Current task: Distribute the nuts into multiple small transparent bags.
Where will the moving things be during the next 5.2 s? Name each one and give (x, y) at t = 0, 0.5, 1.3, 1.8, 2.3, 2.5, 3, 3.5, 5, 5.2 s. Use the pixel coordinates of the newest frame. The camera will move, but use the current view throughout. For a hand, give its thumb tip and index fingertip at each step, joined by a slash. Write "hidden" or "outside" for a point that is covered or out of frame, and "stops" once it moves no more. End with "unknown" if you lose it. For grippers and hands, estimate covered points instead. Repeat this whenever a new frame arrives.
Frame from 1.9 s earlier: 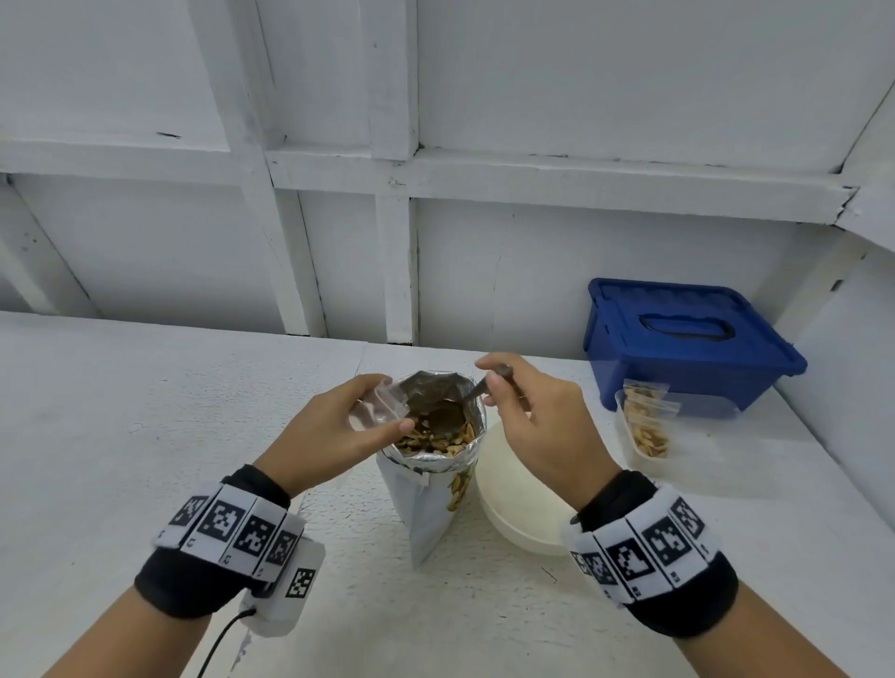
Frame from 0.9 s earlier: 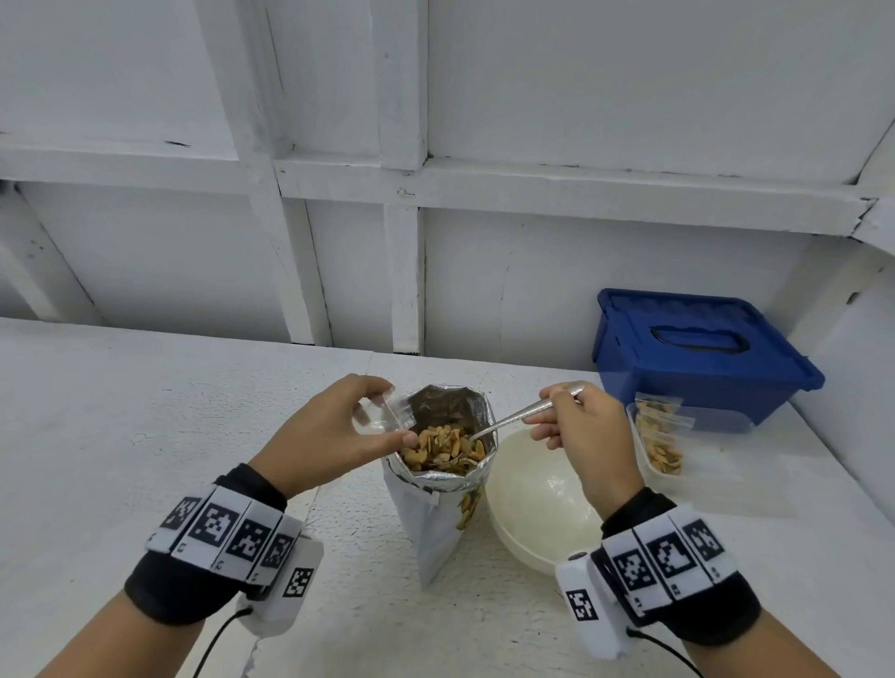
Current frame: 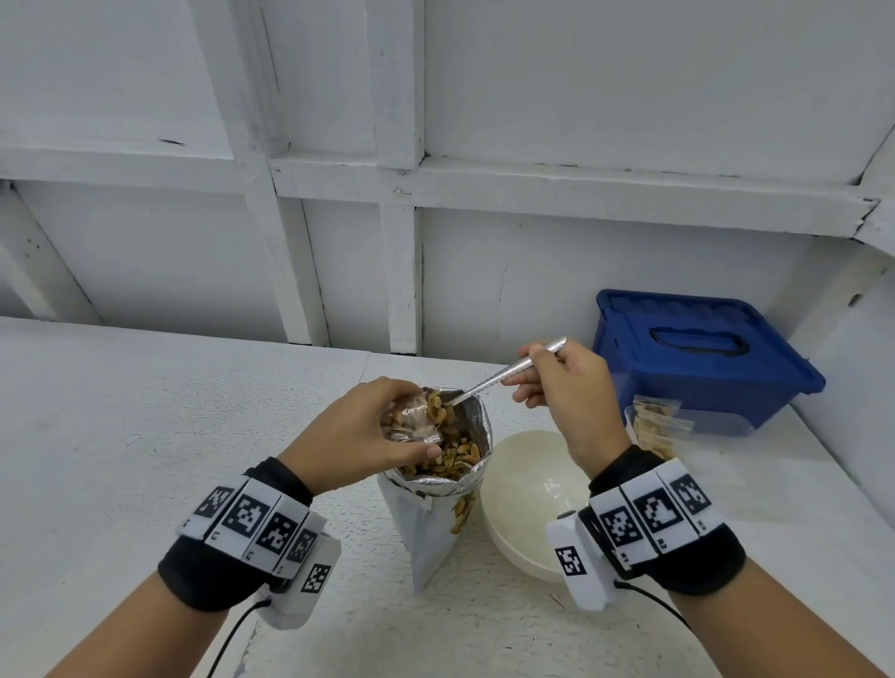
metal spoon: (489, 383) (473, 365) (467, 430) (500, 427) (524, 381) (505, 381) (472, 340) (462, 420) (481, 348) (476, 326)
small transparent zip bag: (408, 421) (410, 419) (369, 418) (368, 418) (398, 422) (404, 419) (384, 410) (357, 423) (402, 404) (386, 406)
left hand: (453, 451)/(432, 389) (438, 451)/(429, 386) (413, 423)/(398, 375) (409, 431)/(397, 377) (431, 458)/(423, 385) (435, 443)/(430, 380) (427, 419)/(408, 371) (396, 415)/(391, 379) (437, 422)/(420, 370) (424, 413)/(408, 365)
right hand: (535, 347)/(518, 354) (501, 319)/(487, 329) (473, 418)/(463, 427) (543, 398)/(526, 401) (589, 351)/(571, 352) (558, 342)/(542, 347) (511, 291)/(493, 302) (471, 403)/(461, 407) (528, 295)/(513, 307) (526, 272)/(505, 283)

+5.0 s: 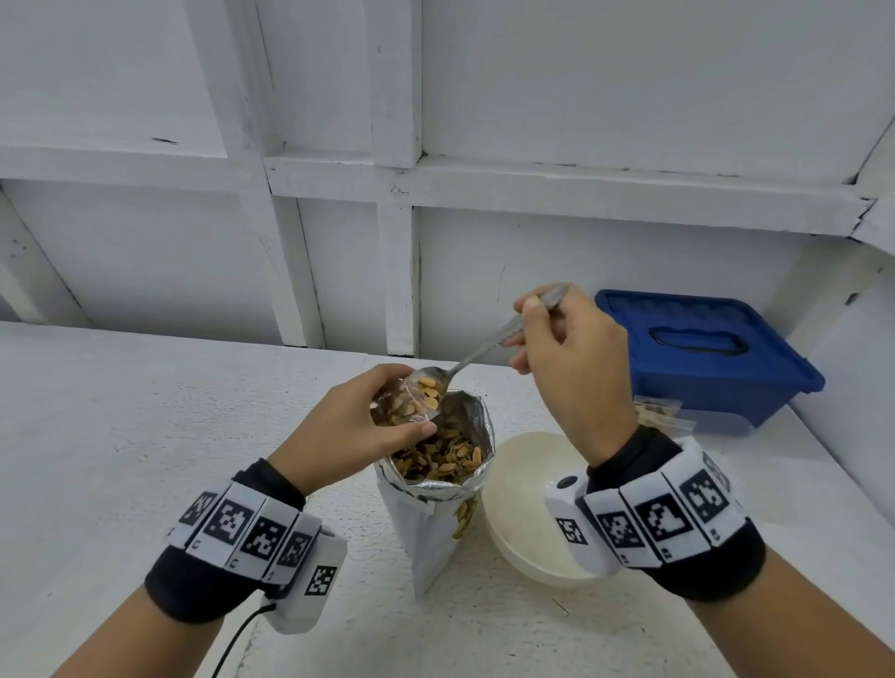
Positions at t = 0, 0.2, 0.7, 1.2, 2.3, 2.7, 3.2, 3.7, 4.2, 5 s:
metal spoon: (484, 348) (479, 324) (487, 434) (470, 451) stops
small transparent zip bag: (403, 405) (386, 407) (372, 389) (436, 362) (722, 393) (711, 430) (687, 422) (675, 418) stops
small transparent zip bag: hidden hidden hidden hidden hidden hidden hidden hidden (541, 504) (488, 410)
left hand: (439, 424)/(420, 371) (426, 414)/(408, 366) (394, 365)/(388, 342) (463, 369)/(432, 330) (354, 446)/(351, 431) (365, 494)/(353, 446) (370, 494)/(352, 459) (367, 491)/(352, 442) (370, 489)/(352, 442) (457, 348)/(463, 341)
right hand: (533, 293)/(517, 305) (532, 268)/(510, 280) (519, 397)/(520, 407) (433, 394)/(447, 373) (762, 371)/(742, 370) (738, 412)/(725, 415) (708, 409)/(702, 422) (549, 472)/(552, 448) (548, 485)/(559, 512) (536, 380)/(518, 357)

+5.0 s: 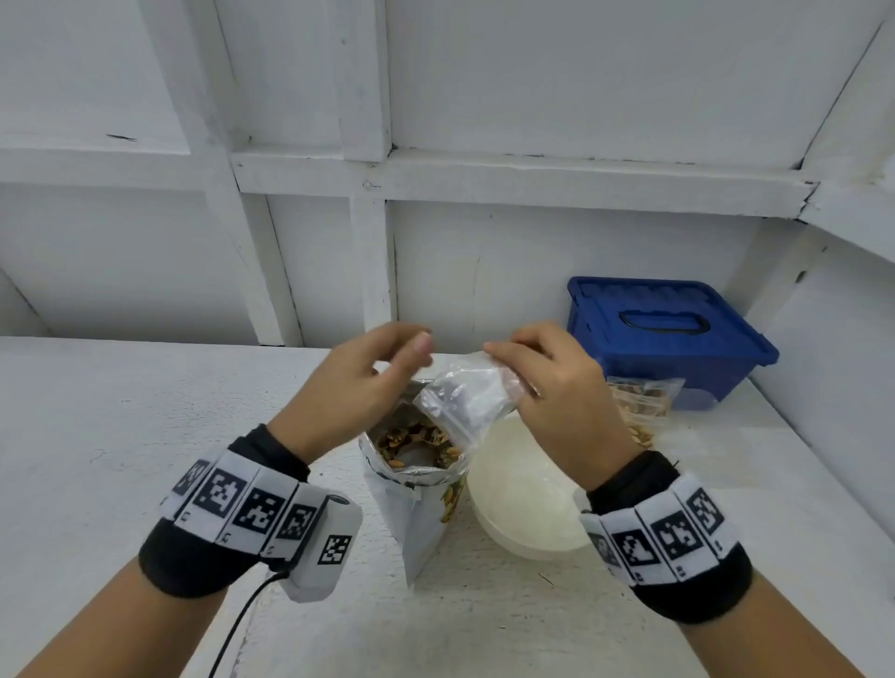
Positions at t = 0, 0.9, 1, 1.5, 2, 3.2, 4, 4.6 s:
metal spoon: (420, 453) (420, 453) (420, 453) (420, 453) hidden (443, 404) (476, 416) (496, 382)
small transparent zip bag: (468, 396) (438, 344) (426, 346) (399, 353) (418, 397) (363, 408) (357, 403) (381, 413)
left hand: (436, 337)/(441, 330) (456, 368)/(425, 302) (452, 361)/(425, 301) (439, 380)/(412, 307) (455, 448)/(435, 333) (390, 430)/(381, 381) (386, 430)/(378, 375) (407, 441)/(404, 380)
right hand: (513, 365)/(495, 343) (451, 364)/(442, 358) (441, 365)/(431, 366) (453, 366)/(442, 361) (439, 387)/(407, 371) (455, 380)/(450, 382) (525, 369)/(504, 390) (548, 341)/(526, 358)

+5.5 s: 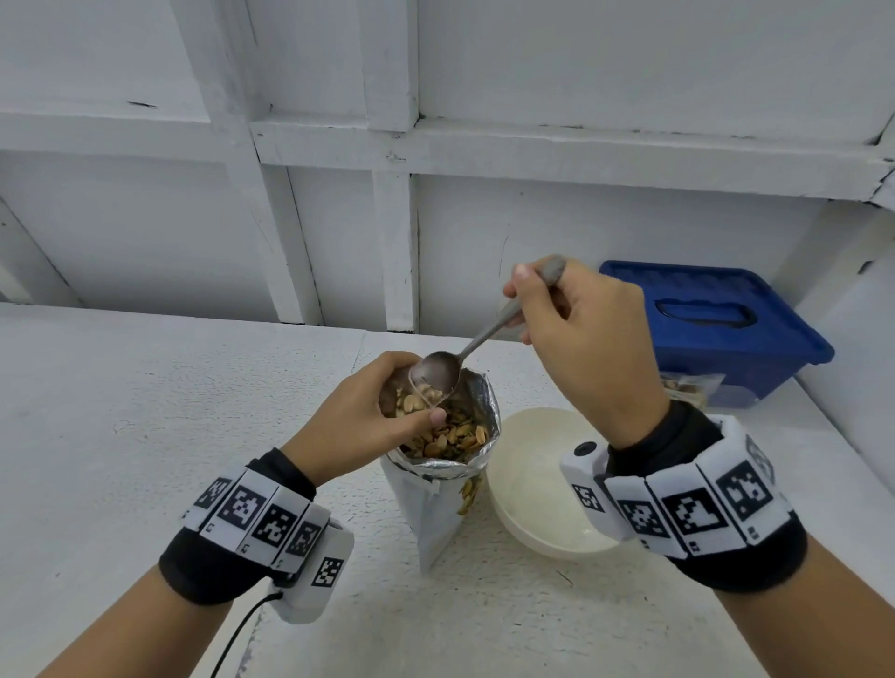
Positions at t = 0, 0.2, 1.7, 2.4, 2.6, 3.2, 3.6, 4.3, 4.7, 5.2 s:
metal spoon: (487, 333) (531, 298) (533, 367) (494, 307) (518, 321) (465, 412) (496, 410) (524, 349) (507, 326) (553, 348)
small transparent zip bag: (415, 397) (379, 387) (392, 398) (390, 382) (375, 389) (368, 409) (370, 404) (398, 393) (405, 388) (382, 396)
left hand: (448, 415)/(429, 366) (420, 386)/(404, 347) (434, 425)/(418, 363) (433, 393)/(412, 349) (405, 384)/(395, 346) (410, 402)/(394, 363) (405, 405)/(397, 362) (442, 413)/(426, 351) (434, 407)/(426, 358) (420, 398)/(408, 357)
right hand: (520, 260)/(504, 288) (582, 234)/(556, 251) (604, 324)/(580, 343) (548, 236)/(525, 255) (569, 257)/(546, 275) (466, 391)/(458, 408) (543, 362)/(520, 385) (591, 290)/(565, 320) (560, 251)/(539, 282) (626, 301)/(598, 324)

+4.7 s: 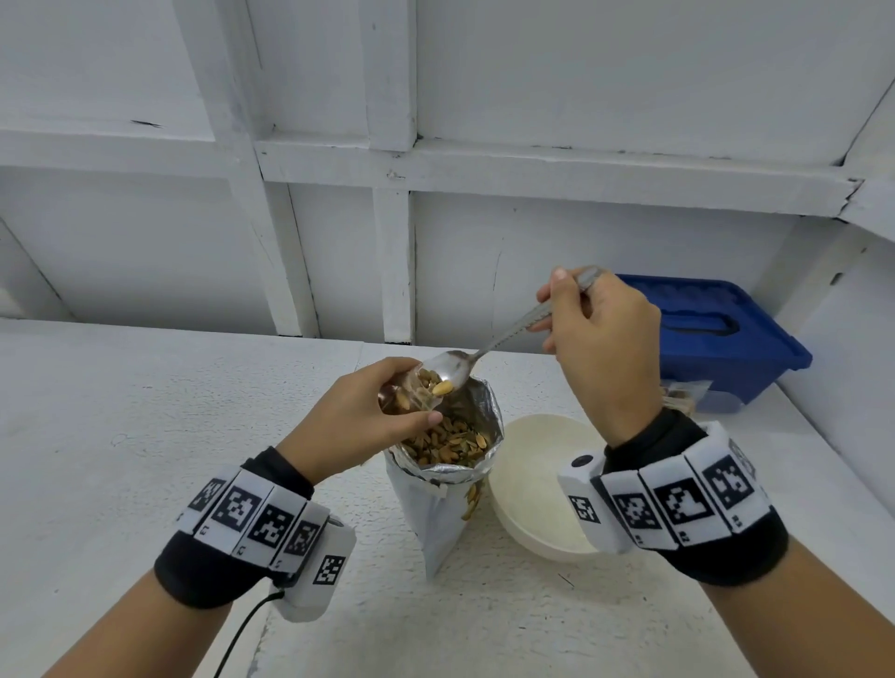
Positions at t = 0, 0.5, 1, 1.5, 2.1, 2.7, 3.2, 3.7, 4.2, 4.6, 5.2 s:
metal spoon: (509, 334) (551, 356) (492, 429) (482, 433) stops
small transparent zip bag: (411, 396) (390, 403) (398, 360) (481, 344) (579, 327) (732, 419) (682, 423) (675, 428) stops
small transparent zip bag: hidden hidden hidden hidden hidden hidden hidden hidden (543, 497) (597, 418) (484, 343)
left hand: (440, 413)/(431, 366) (426, 404)/(413, 366) (416, 337)/(397, 315) (467, 313)/(468, 311) (413, 331)/(423, 332) (355, 462)/(346, 432) (364, 471)/(350, 433) (364, 466)/(350, 434) (362, 465)/(346, 428) (358, 436)/(353, 418) (493, 396)/(482, 276)
right hand: (559, 264)/(540, 292) (620, 310)/(594, 331) (513, 373)/(522, 370) (478, 358)/(471, 348) (607, 287)/(593, 286) (758, 399)/(746, 406) (702, 411)/(700, 402) (553, 489)/(552, 460) (550, 482)/(540, 483) (610, 401)/(607, 398) (503, 328)/(490, 337)

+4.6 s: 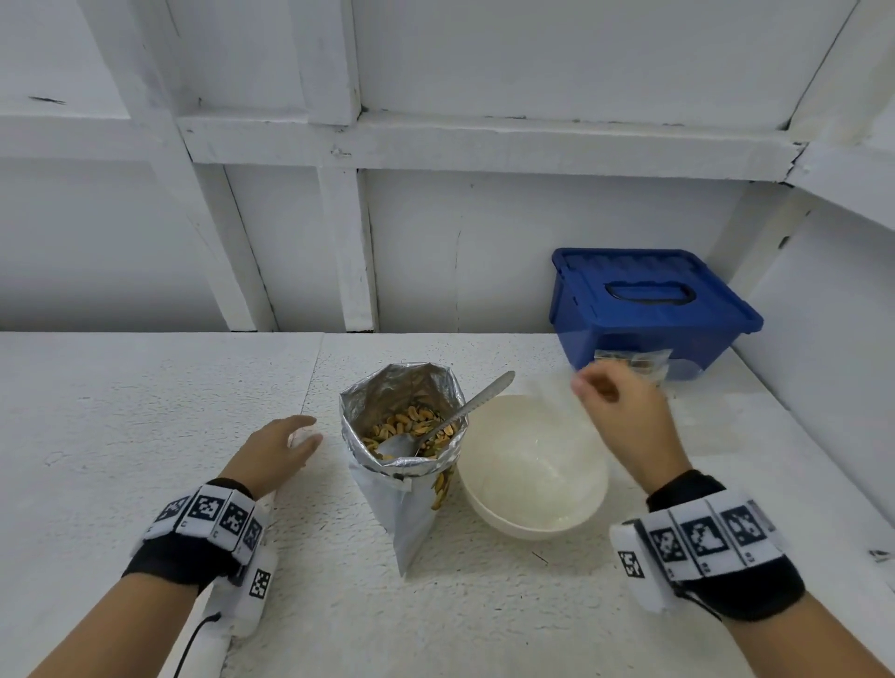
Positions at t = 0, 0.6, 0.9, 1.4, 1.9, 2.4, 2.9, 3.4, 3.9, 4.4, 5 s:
metal spoon: (446, 421) (446, 421) (446, 421) (446, 421) (446, 421) (427, 416) (421, 407) (458, 401) (491, 372) (454, 363) (457, 311)
small transparent zip bag: (562, 396) (438, 328) (422, 341) (405, 372) (357, 385) (332, 397) (335, 397) (335, 401) (348, 405) (372, 404) (341, 391)
left hand: (321, 432)/(315, 413) (448, 386)/(430, 257) (450, 374)/(440, 290) (450, 405)/(434, 321) (389, 409)/(381, 347) (361, 412)/(361, 364) (365, 420)/(353, 363) (368, 423)/(362, 363) (377, 440)/(372, 367) (404, 433)/(395, 366) (379, 400)/(358, 353)
right hand: (574, 378)/(571, 375) (458, 311)/(445, 322) (436, 333)/(418, 349) (423, 363)/(397, 354) (465, 335)/(445, 328) (459, 366)/(445, 373) (420, 383)/(423, 392) (502, 342)/(482, 372) (564, 313)/(538, 339) (509, 299)/(489, 327) (517, 243)/(492, 257)

